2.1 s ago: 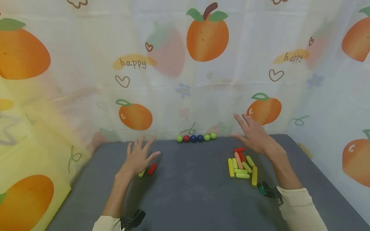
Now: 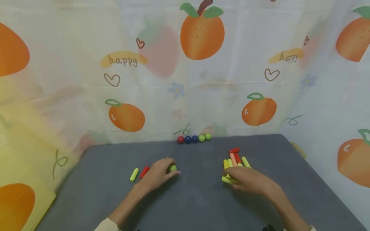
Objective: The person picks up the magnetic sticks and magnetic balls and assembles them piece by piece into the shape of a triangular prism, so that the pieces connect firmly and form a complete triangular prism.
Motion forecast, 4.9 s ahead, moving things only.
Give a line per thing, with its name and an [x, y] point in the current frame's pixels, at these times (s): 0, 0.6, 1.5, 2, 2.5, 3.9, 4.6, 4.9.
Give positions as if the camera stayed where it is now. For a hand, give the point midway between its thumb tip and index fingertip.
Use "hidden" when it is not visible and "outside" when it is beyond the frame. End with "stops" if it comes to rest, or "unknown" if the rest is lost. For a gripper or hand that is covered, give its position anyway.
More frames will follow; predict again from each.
green magnetic ball: [173, 168] [180, 200] [179, 197] [180, 199] [179, 201] [180, 198] stops
short light green magnetic stick: [228, 181] [193, 199] stops
green magnetic ball: [208, 137] [208, 137] [208, 137] [208, 137] [208, 137] [207, 191] [205, 194] [205, 194]
left hand: [175, 170] [182, 205] [182, 199] [182, 202] [181, 201] [182, 200] stops
right hand: [222, 181] [191, 200] [189, 198] [194, 187] [200, 140] [200, 195] [198, 199] [198, 199]

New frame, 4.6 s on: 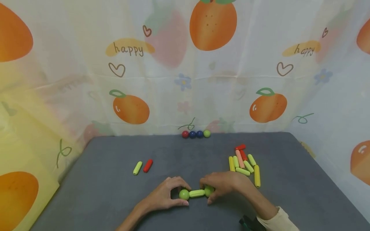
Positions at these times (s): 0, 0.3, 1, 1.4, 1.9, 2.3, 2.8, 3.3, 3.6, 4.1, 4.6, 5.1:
short light green magnetic stick: [243, 171] [243, 171] [243, 171] [243, 171] [243, 171] [243, 171] [243, 171] [243, 171] [243, 171] [242, 171] [240, 171] [234, 171]
right hand: [201, 196] [202, 196] [203, 195] [202, 195] [204, 196] [203, 194] [204, 194] [213, 180] [235, 167] [238, 177] [235, 174] [228, 172]

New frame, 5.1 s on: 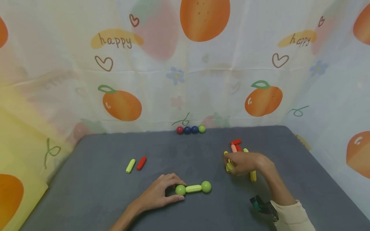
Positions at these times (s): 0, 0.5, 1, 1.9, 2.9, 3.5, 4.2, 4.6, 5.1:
short light green magnetic stick: [230, 167] [204, 171] [204, 173] [205, 177] stops
green magnetic ball: [202, 129] [202, 129] [202, 129] [202, 129] [203, 157] [203, 165] [203, 169] stops
left hand: [182, 190] [183, 191] [183, 191] [183, 192] [182, 194] [182, 193] [182, 192] [168, 167] [152, 168]
right hand: [223, 168] [197, 170] [196, 171] [199, 132] [194, 161] [195, 170] [201, 191] stops

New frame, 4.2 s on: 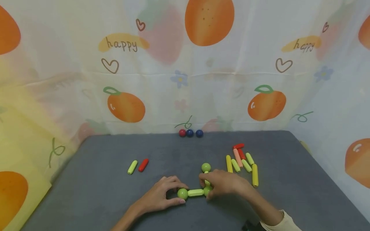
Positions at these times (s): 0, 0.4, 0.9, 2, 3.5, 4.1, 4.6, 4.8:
short red magnetic stick: [143, 165] [143, 165] hidden [183, 181] [190, 183] stops
short light green magnetic stick: [236, 166] [236, 166] [236, 166] [236, 166] hidden [236, 167] [237, 171] [238, 174]
left hand: [184, 194] [169, 168] [154, 169] [182, 180] [182, 197] stops
right hand: [202, 193] [202, 194] [202, 194] [202, 185] [211, 170] [228, 171] [229, 172] [230, 174]

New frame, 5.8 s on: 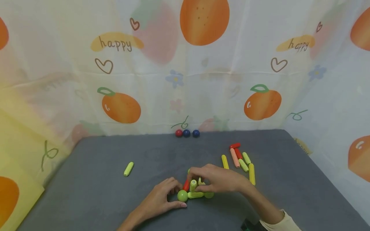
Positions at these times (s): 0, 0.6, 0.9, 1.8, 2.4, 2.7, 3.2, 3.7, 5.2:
short light green magnetic stick: [193, 186] [181, 190] stops
short light green magnetic stick: [243, 165] [243, 165] [243, 165] [243, 165] [239, 163] [236, 160] [209, 182] [210, 185] [210, 188]
dark blue magnetic ball: [196, 133] [196, 133] [196, 133] [196, 133] [196, 133] [196, 133] [196, 133] [196, 133] [201, 143]
right hand: [187, 187] [175, 191] [177, 188] [233, 163] [235, 169] [230, 165] [205, 183] [206, 191] [198, 145]

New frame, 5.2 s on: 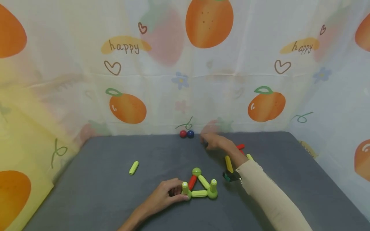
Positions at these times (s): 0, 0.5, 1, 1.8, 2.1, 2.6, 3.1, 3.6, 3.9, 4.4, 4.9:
dark blue magnetic ball: [205, 144] [213, 157] [215, 178] stops
red magnetic ball: [183, 134] [183, 134] [183, 134] [183, 134] [183, 134] [183, 142] [183, 151] [183, 180] stops
left hand: [184, 195] [183, 195] [183, 195] [184, 194] [180, 175] [182, 136] [183, 153] [184, 180] [189, 188] [191, 192] [190, 192]
right hand: [202, 145] [204, 161] [206, 184] [213, 196] [213, 196] [213, 194] [212, 195] [212, 195] [212, 195] [213, 195] [229, 162]

